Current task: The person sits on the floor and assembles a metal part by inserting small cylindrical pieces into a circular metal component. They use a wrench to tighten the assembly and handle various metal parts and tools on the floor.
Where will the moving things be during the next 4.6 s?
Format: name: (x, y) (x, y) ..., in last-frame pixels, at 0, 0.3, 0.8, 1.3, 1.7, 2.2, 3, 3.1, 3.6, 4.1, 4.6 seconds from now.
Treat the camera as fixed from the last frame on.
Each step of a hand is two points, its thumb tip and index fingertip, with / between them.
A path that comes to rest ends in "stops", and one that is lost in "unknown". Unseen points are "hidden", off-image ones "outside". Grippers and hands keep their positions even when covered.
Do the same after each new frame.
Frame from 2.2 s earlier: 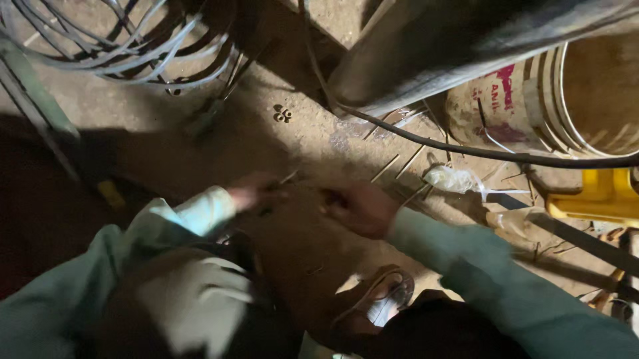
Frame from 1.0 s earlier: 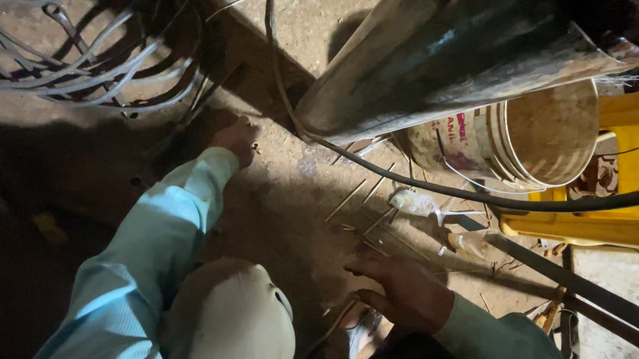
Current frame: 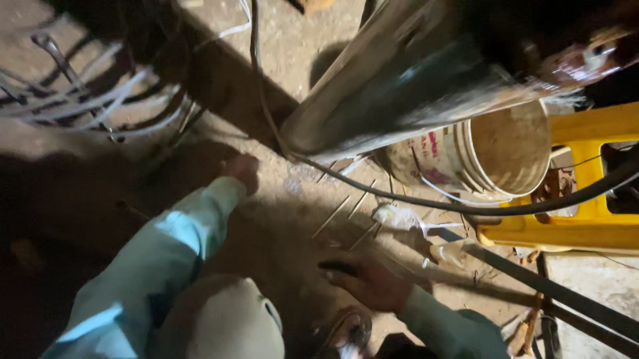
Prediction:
small metal hex nut: hidden hidden (300, 144) (294, 171) (295, 174) (295, 168) (309, 171) (317, 151) hidden hidden hidden
left hand: (254, 175)/(256, 171) (288, 198)/(299, 190) (294, 154)/(308, 134) (289, 182)/(295, 161) (285, 175)/(305, 160) (275, 165)/(296, 167) (301, 169)/(308, 177) (309, 158)/(319, 149) outside outside outside
right hand: (330, 273)/(323, 261) (311, 184)/(285, 184) (332, 170)/(314, 168) (314, 181)/(300, 177) (326, 185)/(316, 174) (312, 188)/(315, 171) (312, 172)/(319, 157) (328, 162)/(332, 148) (338, 225)/(334, 223) (297, 244)/(306, 238) (305, 241)/(307, 241)

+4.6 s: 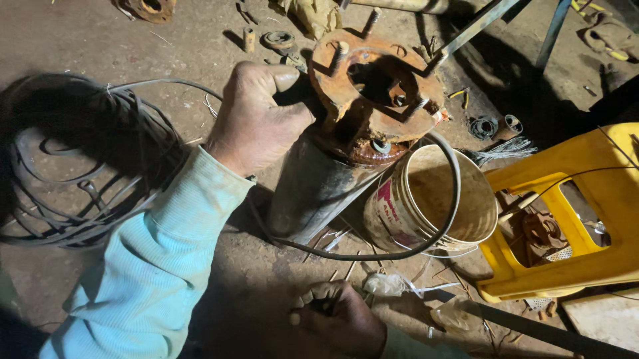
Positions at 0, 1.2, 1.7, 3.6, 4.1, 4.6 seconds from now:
small metal hex nut: hidden hidden hidden (347, 278) (351, 269) (365, 250)
right hand: (295, 321)/(297, 320) (300, 308)/(299, 307) (298, 310)/(300, 308) (364, 273)/(325, 272) (362, 275)/(345, 262) (372, 260)/(364, 244)

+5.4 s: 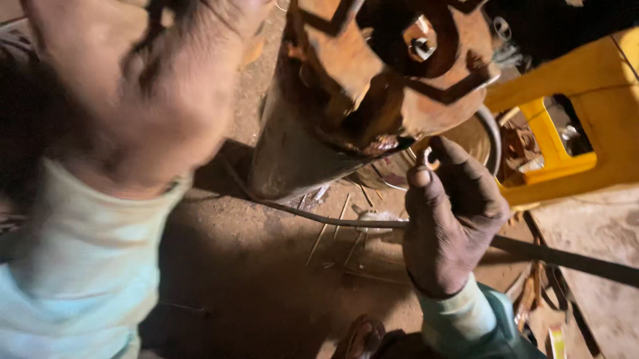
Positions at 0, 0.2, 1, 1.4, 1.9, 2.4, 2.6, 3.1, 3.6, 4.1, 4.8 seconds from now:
cylindrical pump motor with rusty flange: (349, 95) (394, 98) (382, 103) (360, 91) (328, 98) (337, 97) (336, 95) (334, 96) (334, 98) (332, 95) (330, 94)
left hand: (230, 6)/(245, 3) (377, 40)/(383, 34) (436, 63)/(434, 58) (382, 30)/(383, 27) (319, 14)/(333, 14) (339, 6)/(349, 3) (340, 6)/(351, 6) (334, 7)/(346, 6) (336, 6)/(347, 5) (338, 7)/(349, 6) (340, 1)/(348, 8)
right hand: (424, 169)/(442, 142) (411, 170)/(421, 148) (420, 157)/(423, 156) (383, 133)/(386, 120) (342, 120)/(346, 111) (353, 114)/(362, 102) (357, 119)/(368, 103) (354, 121)/(364, 109) (354, 115)/(364, 102) (356, 112)/(361, 105) (359, 112)/(366, 104)

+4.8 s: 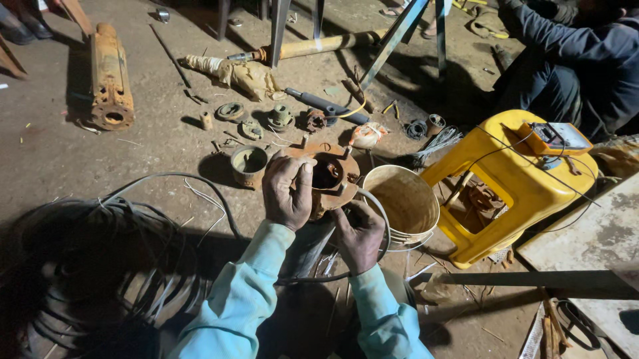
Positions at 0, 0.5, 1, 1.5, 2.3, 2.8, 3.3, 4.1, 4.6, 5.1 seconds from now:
cylindrical pump motor with rusty flange: (316, 201) (318, 198) (308, 202) (308, 202) (340, 213) (341, 215) (329, 222) (321, 225) stops
left hand: (307, 164)/(312, 164) (309, 161)/(311, 154) (339, 286)/(327, 264) (317, 271)/(312, 263) (315, 166)/(319, 167) (324, 179)/(340, 172) (311, 194)/(324, 184) (307, 192)/(313, 188) (310, 191)/(318, 185) (309, 190)/(317, 181)
right hand: (336, 207)/(340, 202) (342, 206)/(347, 199) (394, 239)/(338, 215) (409, 220)/(369, 224) (374, 158)/(374, 149) (376, 165)/(376, 159) (376, 179)/(375, 174) (364, 183)/(360, 184) (365, 181)/(359, 183) (369, 180)/(365, 185)

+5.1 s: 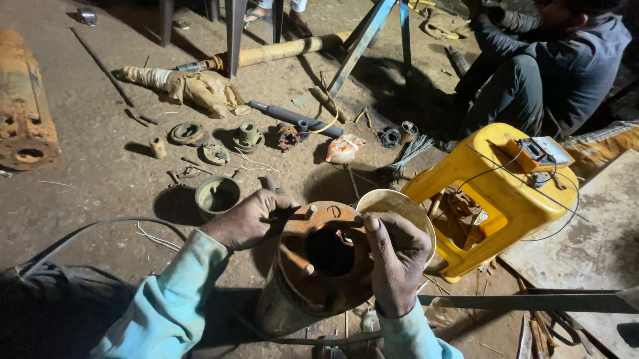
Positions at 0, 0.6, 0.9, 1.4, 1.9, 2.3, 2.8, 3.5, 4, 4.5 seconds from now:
cylindrical pump motor with rusty flange: (316, 266) (318, 266) (320, 265) (320, 265) (321, 263) (319, 258) (336, 235) (336, 234) (292, 256) (243, 268)
left hand: (296, 227)/(304, 215) (295, 227)/(308, 217) (298, 228)/(311, 219) (302, 229)/(310, 220) (302, 229)/(312, 220) (302, 221)/(312, 213) (334, 216)/(307, 179) (325, 202)/(312, 172) (258, 222)/(259, 202) (197, 253)/(200, 225)
right hand: (372, 220)/(366, 223) (377, 220)/(371, 220) (378, 219)/(372, 222) (379, 217)/(374, 221) (378, 215)/(372, 218) (379, 209)/(371, 210) (388, 188)/(380, 196) (398, 171)/(392, 174) (392, 239)/(381, 216) (364, 269)/(374, 232)

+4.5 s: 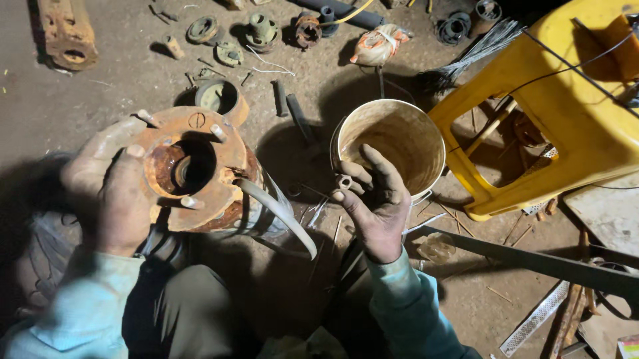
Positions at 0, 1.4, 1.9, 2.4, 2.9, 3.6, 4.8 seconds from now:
cylindrical pump motor with rusty flange: (200, 175) (259, 151) (251, 153) (241, 157) (251, 148) (245, 148) (251, 142)
left hand: (133, 155)/(140, 126) (195, 113)/(193, 89) (185, 113)/(180, 90) (176, 113)/(176, 91) (182, 107)/(181, 87) (175, 105)/(177, 87) (174, 104)/(177, 87)
right hand: (340, 192)/(366, 149) (313, 104)/(304, 95) (299, 115)/(290, 104) (295, 118)/(284, 104) (299, 115)/(286, 94) (288, 116)/(274, 98) (297, 110)/(292, 103)

